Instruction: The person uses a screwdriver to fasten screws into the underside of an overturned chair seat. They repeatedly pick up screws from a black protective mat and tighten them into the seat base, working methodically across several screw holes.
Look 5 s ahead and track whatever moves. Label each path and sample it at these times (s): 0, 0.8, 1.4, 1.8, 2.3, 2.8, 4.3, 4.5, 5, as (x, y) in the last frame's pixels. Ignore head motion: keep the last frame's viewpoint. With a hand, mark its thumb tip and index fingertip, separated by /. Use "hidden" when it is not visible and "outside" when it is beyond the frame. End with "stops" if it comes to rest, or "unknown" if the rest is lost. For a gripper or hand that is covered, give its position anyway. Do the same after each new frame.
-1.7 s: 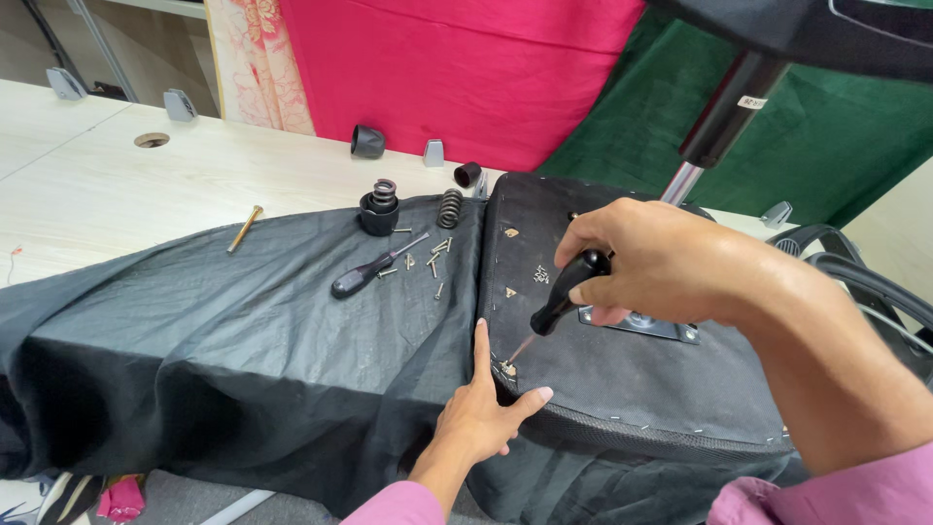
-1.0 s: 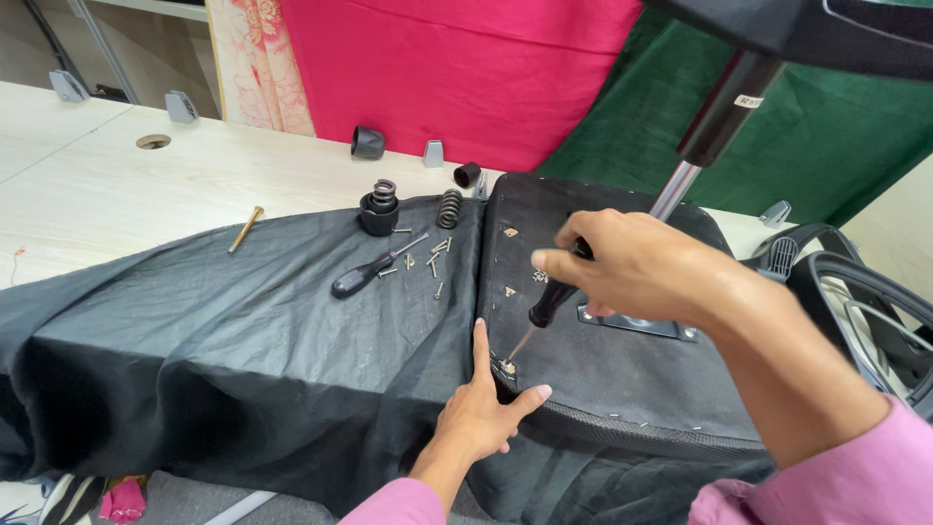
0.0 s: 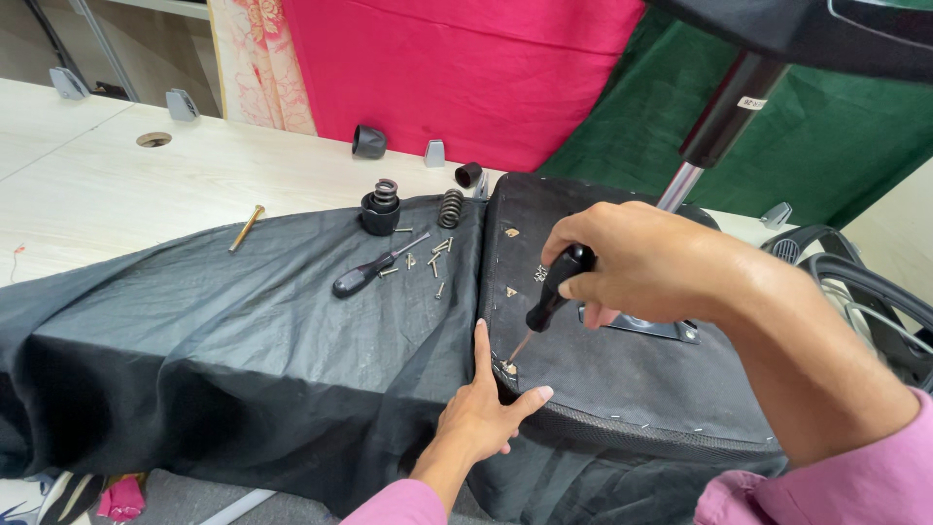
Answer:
right hand: (549, 288)/(543, 268) (532, 303)/(532, 264) (551, 271)/(607, 301) (564, 254)/(601, 284) (544, 260)/(582, 287) (544, 271)/(588, 279) (548, 295)/(541, 272) (546, 263)/(587, 293) (549, 247)/(578, 280)

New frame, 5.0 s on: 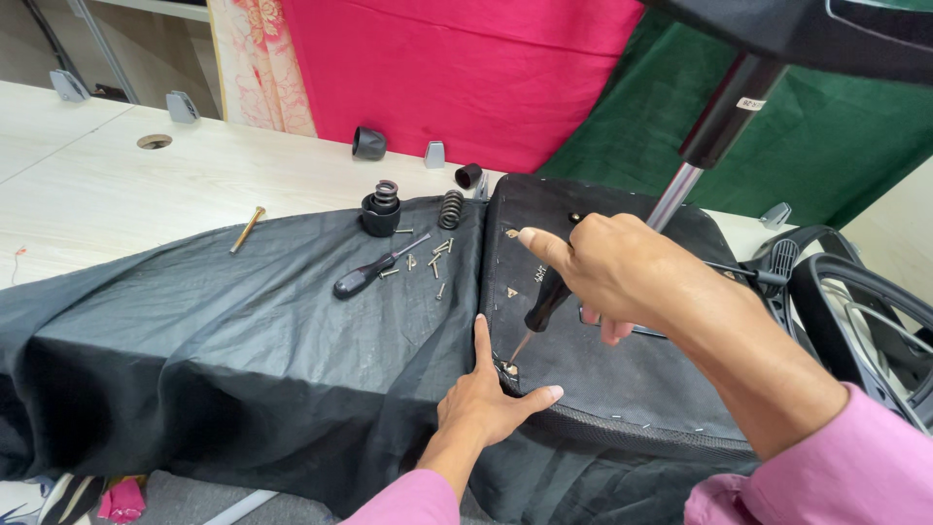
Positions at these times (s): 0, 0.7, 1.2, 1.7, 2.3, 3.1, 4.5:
right hand: (550, 249)/(579, 282) (565, 300)/(547, 272) (544, 280)/(545, 271) (551, 278)/(596, 296) (545, 275)/(602, 293) (548, 267)/(603, 306) (533, 263)/(588, 311)

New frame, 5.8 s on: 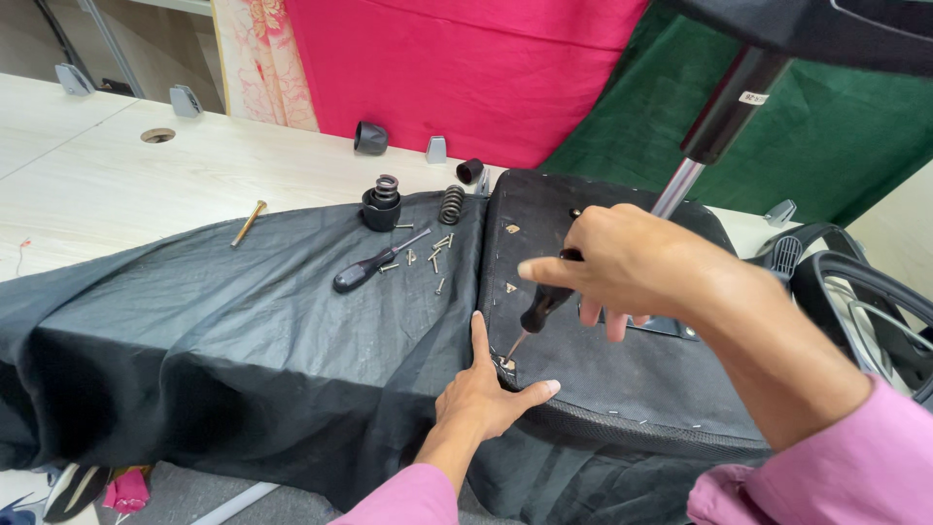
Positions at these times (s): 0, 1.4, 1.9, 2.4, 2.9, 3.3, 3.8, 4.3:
left hand: (555, 392)/(464, 315) (555, 391)/(464, 316) (555, 391)/(464, 316) (556, 392)/(463, 315) (556, 394)/(461, 316) (556, 391)/(462, 317) (555, 389)/(459, 324) (573, 293)/(541, 282)
right hand: (542, 276)/(591, 297) (554, 267)/(604, 294) (547, 265)/(587, 288) (539, 298)/(559, 247) (528, 284)/(591, 310) (532, 316)/(542, 273) (530, 252)/(588, 307) (526, 264)/(541, 237)

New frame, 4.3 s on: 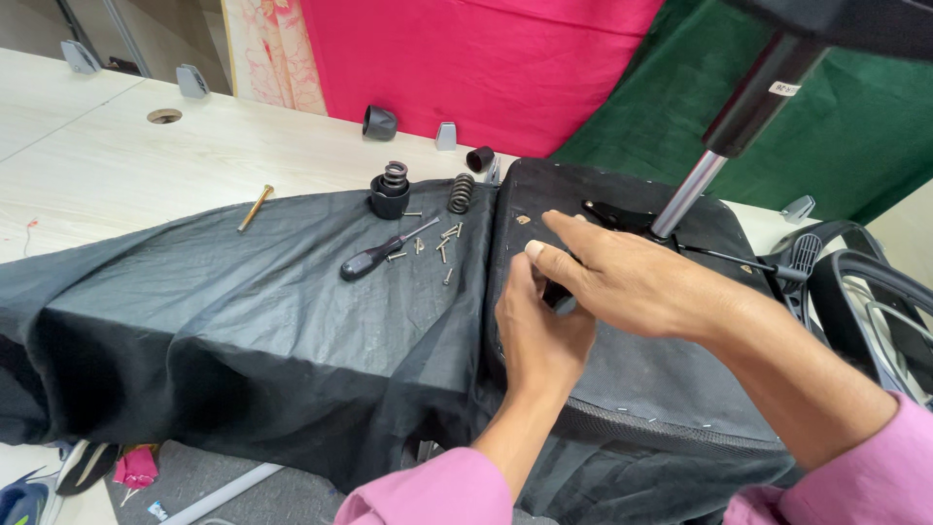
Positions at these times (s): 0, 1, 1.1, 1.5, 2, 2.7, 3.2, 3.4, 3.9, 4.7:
black-handled screwdriver: (555, 295) (554, 284) (559, 284) (570, 292) (569, 282) (574, 285) (597, 267) (591, 251) (594, 246) (587, 251)
left hand: (587, 285)/(554, 273) (581, 286)/(571, 285) (582, 282)/(572, 286) (595, 313)/(587, 313) (586, 279)/(572, 279) (593, 302)/(581, 303) (534, 370)/(510, 314) (511, 356)/(505, 314) (448, 298)/(431, 283) (461, 263)/(459, 257)
right hand: (540, 254)/(556, 226) (544, 308)/(544, 226) (546, 303)/(550, 229) (547, 301)/(574, 251) (561, 303)/(563, 242) (552, 297)/(587, 250) (592, 265)/(623, 211) (593, 242)/(628, 191) (586, 243)/(606, 190) (580, 248)/(602, 195)

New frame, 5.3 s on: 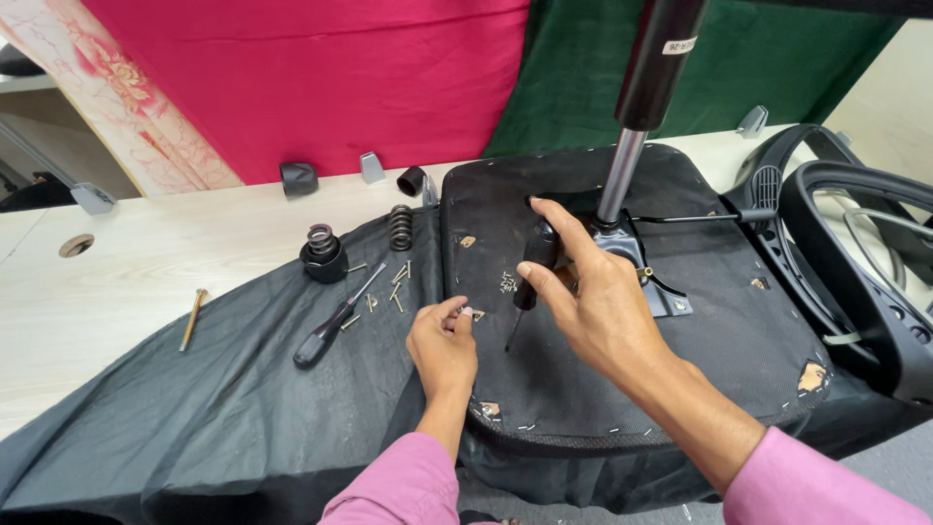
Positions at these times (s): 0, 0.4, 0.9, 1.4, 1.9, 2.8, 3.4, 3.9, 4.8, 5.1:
black-handled screwdriver: (531, 279) (533, 270) (491, 211) (486, 219) (482, 226) (480, 230) stops
small silver screw: (462, 309) (469, 302) stops
left hand: (467, 313)/(463, 299) (474, 314)/(468, 294) (480, 313)/(473, 305) (484, 304)/(480, 301) stops
right hand: (527, 272)/(539, 200) (532, 263)/(544, 189) (488, 201)/(497, 130) (478, 210)/(483, 140) (480, 192)/(466, 140) (464, 200)/(450, 169) (476, 199)/(501, 179) (466, 201)/(500, 184) (450, 216)/(473, 170) (462, 204)/(515, 201)

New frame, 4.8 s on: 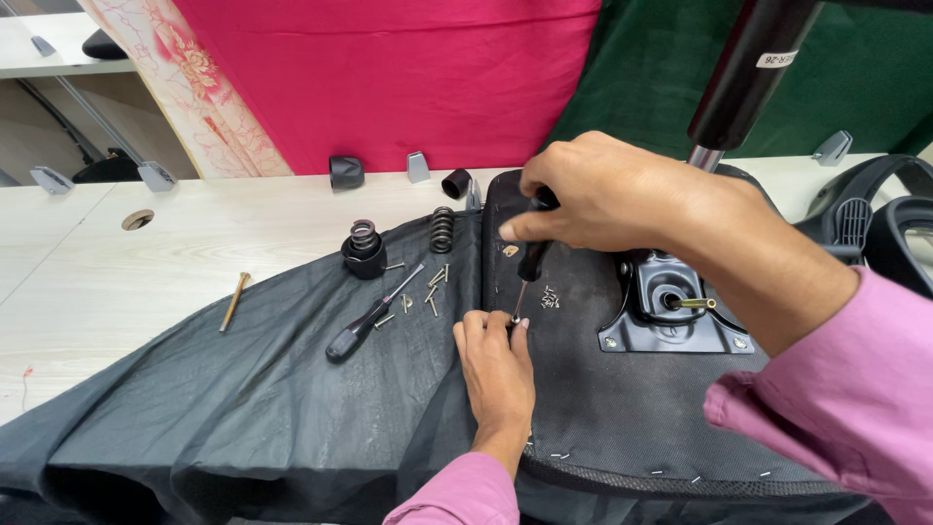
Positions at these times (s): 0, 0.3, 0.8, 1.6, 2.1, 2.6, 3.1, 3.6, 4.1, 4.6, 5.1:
right hand: (501, 232)/(528, 186) (514, 222)/(570, 222) (507, 227)/(544, 212) (509, 230)/(564, 216) (490, 249)/(501, 191) (510, 254)/(529, 210) (519, 221)/(578, 227) (503, 229)/(581, 228) (500, 259)/(508, 206) (532, 247)/(572, 225) (513, 243)/(579, 224)

